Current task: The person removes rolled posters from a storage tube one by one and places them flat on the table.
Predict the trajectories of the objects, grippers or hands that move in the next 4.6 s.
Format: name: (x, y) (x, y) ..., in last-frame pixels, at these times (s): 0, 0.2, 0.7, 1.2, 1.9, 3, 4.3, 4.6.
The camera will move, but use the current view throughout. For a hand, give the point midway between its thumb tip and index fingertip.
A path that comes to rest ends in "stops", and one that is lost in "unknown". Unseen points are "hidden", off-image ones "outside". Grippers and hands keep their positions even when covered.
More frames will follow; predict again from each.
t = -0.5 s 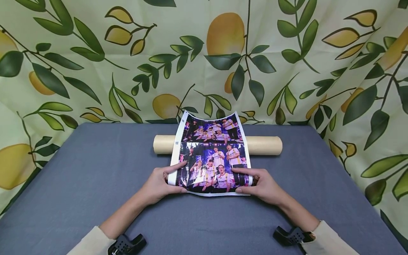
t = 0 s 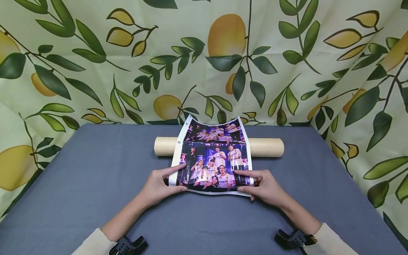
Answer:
purple group photo poster: (212, 150) (212, 150) (212, 152) (212, 150) (212, 153) (210, 158) (214, 162) (216, 163)
left hand: (188, 177) (187, 178) (190, 180) (191, 179) (193, 178) (194, 183) (183, 146) (191, 139)
right hand: (240, 181) (240, 183) (239, 181) (240, 181) (235, 182) (237, 179) (244, 152) (246, 151)

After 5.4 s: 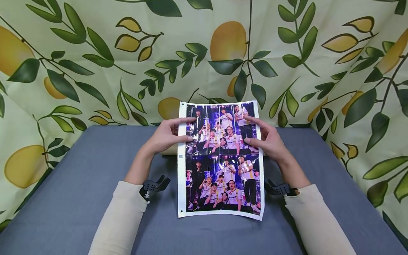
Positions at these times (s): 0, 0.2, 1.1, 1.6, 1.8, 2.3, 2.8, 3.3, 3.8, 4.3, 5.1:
purple group photo poster: (221, 157) (222, 159) (221, 162) (215, 163) (214, 163) (211, 163) (211, 163) (213, 163) (214, 165) stops
cardboard storage tube: (221, 147) (221, 147) (221, 147) (221, 147) (222, 146) (245, 142) stops
right hand: (248, 129) (249, 131) (253, 124) (253, 136) (252, 141) (272, 140) (258, 139) (240, 140) (241, 140) (244, 139) (246, 137)

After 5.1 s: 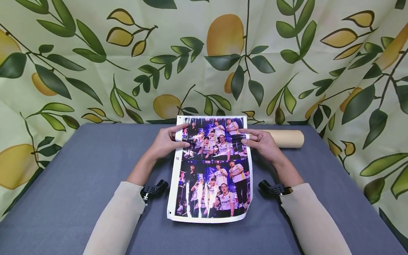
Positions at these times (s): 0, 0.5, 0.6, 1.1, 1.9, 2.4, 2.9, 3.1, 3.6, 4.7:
purple group photo poster: (212, 164) (216, 167) (216, 168) (223, 184) (223, 193) (224, 193) (220, 183) (218, 177) (218, 173) (217, 167)
cardboard storage tube: (243, 139) (243, 139) (243, 139) (243, 139) (243, 139) (243, 139) (243, 139) (243, 139) (239, 126) (228, 123)
left hand: (190, 134) (193, 136) (193, 137) (199, 150) (197, 164) (196, 163) (192, 154) (189, 146) (187, 126) (175, 126)
right hand: (243, 135) (246, 137) (245, 137) (250, 152) (249, 162) (248, 165) (244, 159) (242, 154) (241, 151) (237, 146)

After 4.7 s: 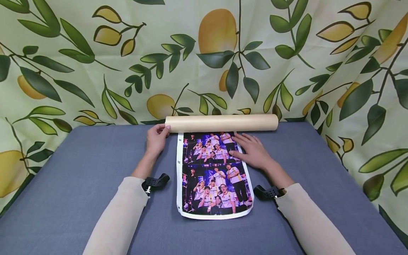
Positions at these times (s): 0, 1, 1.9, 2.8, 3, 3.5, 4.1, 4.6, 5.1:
cardboard storage tube: (222, 123) (207, 124) stops
left hand: (169, 126) (156, 127) (154, 128) (155, 127) (155, 127) (154, 127) (153, 127) (150, 127) (146, 126)
right hand: (233, 145) (241, 137) (241, 125) (242, 119) (239, 119) (237, 123) stops

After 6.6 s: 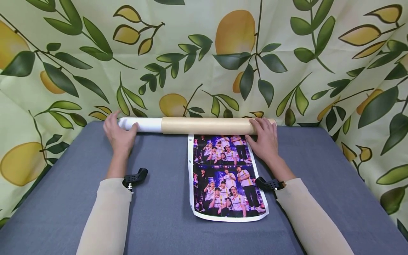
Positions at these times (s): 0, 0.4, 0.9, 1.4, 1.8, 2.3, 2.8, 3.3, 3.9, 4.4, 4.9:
cardboard storage tube: (219, 126) (219, 126) (219, 126) (219, 126) (221, 126) (229, 126) (231, 128) (238, 131) (248, 129) (252, 130) (239, 135)
white rolled poster: (141, 125) (140, 125) (131, 126) (131, 125) (130, 124) (132, 123) (132, 125) (137, 126) (137, 122) (130, 120) (146, 105)
left hand: (129, 117) (157, 124) (140, 126) (163, 125) (157, 125) (158, 123) (173, 126) (179, 128) (171, 124) (156, 114) (158, 99)

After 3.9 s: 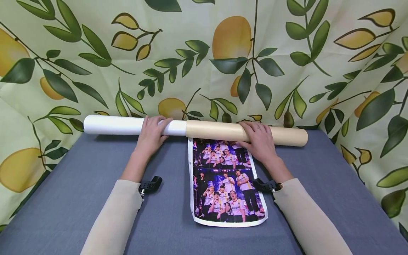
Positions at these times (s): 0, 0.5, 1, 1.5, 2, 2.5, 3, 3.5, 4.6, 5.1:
cardboard storage tube: (246, 132) (250, 133) (237, 138) stops
white rolled poster: (135, 126) (129, 124) (144, 110) (155, 98) (162, 93) (134, 96) (103, 86) (159, 105) (201, 116) (203, 112)
left hand: (170, 127) (154, 118) (156, 104) (161, 96) (157, 90) (122, 80) (84, 75) (139, 88) (178, 102) (186, 109)
right hand: (241, 133) (245, 133) (231, 139) (230, 135) (231, 127) (230, 129) (231, 128) (226, 129) (220, 128) (228, 119)

